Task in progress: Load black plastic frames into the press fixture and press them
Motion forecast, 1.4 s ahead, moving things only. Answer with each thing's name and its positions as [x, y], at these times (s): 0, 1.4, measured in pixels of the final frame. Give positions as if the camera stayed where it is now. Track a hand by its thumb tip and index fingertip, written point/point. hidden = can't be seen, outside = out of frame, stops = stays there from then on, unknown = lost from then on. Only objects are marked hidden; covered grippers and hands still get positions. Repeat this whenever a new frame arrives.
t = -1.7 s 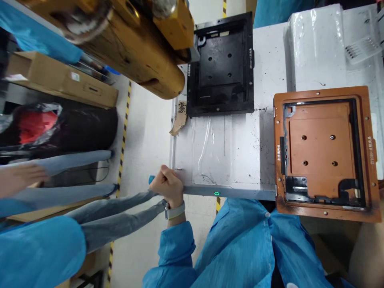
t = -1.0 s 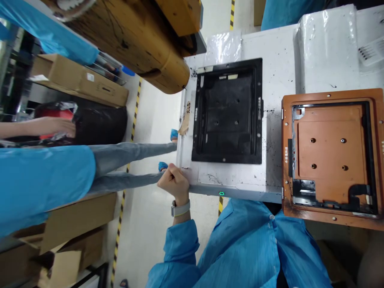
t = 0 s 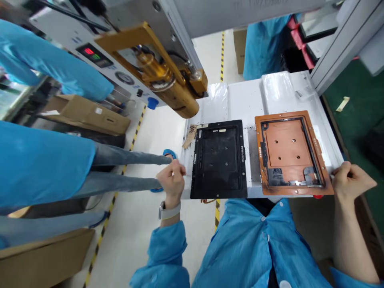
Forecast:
black hinged fixture lid: [219, 160] [155, 156]
left hand: [178, 161]/[185, 174] [122, 131]/[146, 158]
right hand: [343, 164]/[334, 170] [222, 188]/[222, 187]

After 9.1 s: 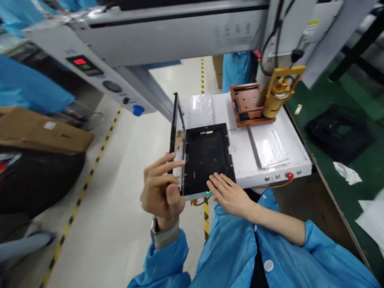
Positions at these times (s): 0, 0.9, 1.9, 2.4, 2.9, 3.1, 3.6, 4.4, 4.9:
white foam bag: hidden hidden hidden hidden hidden hidden outside [379, 265] [366, 257]
black plastic frame: hidden hidden hidden hidden hidden hidden outside [373, 236] [360, 231]
left hand: [172, 182]/[179, 183] [232, 188]/[235, 188] [279, 221]/[258, 222] [284, 233]/[263, 231] [301, 244]/[276, 237] [339, 286]/[305, 269] outside outside/[361, 249] [373, 260]/[349, 241]
right hand: [212, 197]/[205, 184] [317, 142]/[315, 139] outside outside outside outside outside outside outside

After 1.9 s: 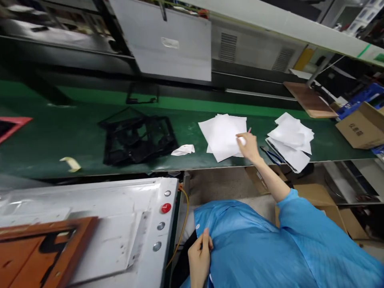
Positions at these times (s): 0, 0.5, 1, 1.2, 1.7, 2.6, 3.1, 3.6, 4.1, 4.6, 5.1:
bunch of white foam bags: [291, 140] [294, 141] [300, 144] [303, 141] [287, 139] [293, 119] [305, 122] [340, 126] [303, 128] stops
white foam bag: hidden hidden hidden hidden [251, 154] [240, 157] [239, 159] [238, 161] [244, 157] [239, 150] hidden
white foam bag: hidden hidden hidden hidden [308, 120] [308, 120] [308, 120] [308, 120] [299, 122] [277, 128] [247, 136]
black plastic frame: hidden hidden hidden hidden [242, 153] [227, 153] [225, 156] [224, 155] [228, 149] [220, 147] hidden
black plastic frame: hidden hidden hidden hidden hidden hidden hidden [282, 137] [284, 136] [262, 142] [228, 152]
left hand: [207, 230]/[208, 251] [218, 224]/[218, 241] [227, 207]/[225, 224] [248, 191]/[244, 206] [260, 156]/[253, 158] [240, 158]/[235, 159] [238, 160]/[232, 161] [236, 159]/[230, 161] [238, 156]/[234, 160] [230, 150]/[230, 153] unknown
right hand: [238, 138]/[235, 137] [312, 154]/[318, 152] [304, 160]/[309, 160] [303, 159]/[305, 159] [291, 168]/[288, 165] [281, 133]/[282, 133] [298, 139]/[307, 136] [347, 131]/[350, 135] [290, 125]/[295, 125] unknown

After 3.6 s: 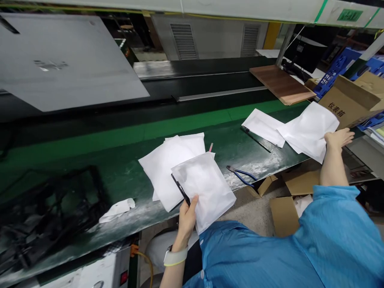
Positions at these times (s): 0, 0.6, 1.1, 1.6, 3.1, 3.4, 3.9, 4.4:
bunch of white foam bags: [310, 130] [249, 161] stops
white foam bag: [204, 190] [208, 186] [196, 182] hidden hidden hidden hidden hidden
white foam bag: [264, 127] [262, 128] [229, 152] [175, 188] [242, 138] stops
black plastic frame: [182, 190] [181, 186] [165, 189] hidden hidden [134, 242] [110, 205] [77, 155]
black plastic frame: [258, 138] [260, 136] [232, 155] [183, 187] hidden [150, 220] [120, 194] [86, 149]
left hand: [197, 194]/[197, 191] [194, 194]/[198, 191] [178, 192]/[189, 187] unknown
right hand: [327, 119]/[333, 121] [264, 122]/[269, 122] unknown

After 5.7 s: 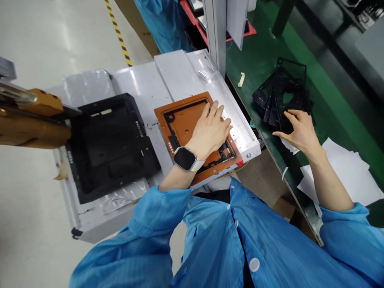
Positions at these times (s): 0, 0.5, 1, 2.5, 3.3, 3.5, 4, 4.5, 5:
orange hinged fixture lid: [197, 138] hidden hidden [138, 139] stops
black plastic frame: [197, 138] [194, 137] [196, 134] [200, 176] [208, 190] [211, 199] hidden hidden hidden
right hand: [273, 132]/[282, 112] [231, 162]/[222, 158] [213, 164]/[212, 166] [251, 198]/[232, 199] [251, 204]/[235, 202] [254, 201]/[238, 201] [258, 206]/[242, 206] [260, 217]/[245, 216] [266, 205]/[261, 204]

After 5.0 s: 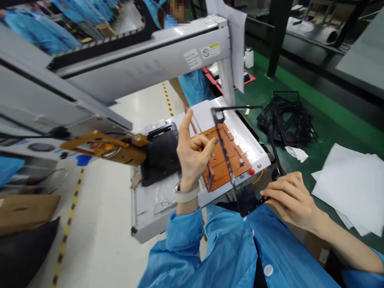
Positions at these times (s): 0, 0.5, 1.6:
orange hinged fixture lid: [200, 152] [196, 141] [183, 145]
black plastic frame: [247, 158] [374, 135] [315, 120]
left hand: [215, 137]/[194, 113] [221, 172]/[224, 155] [193, 175]/[201, 168]
right hand: [268, 193]/[264, 191] [359, 137]/[360, 141] [242, 169]/[232, 173]

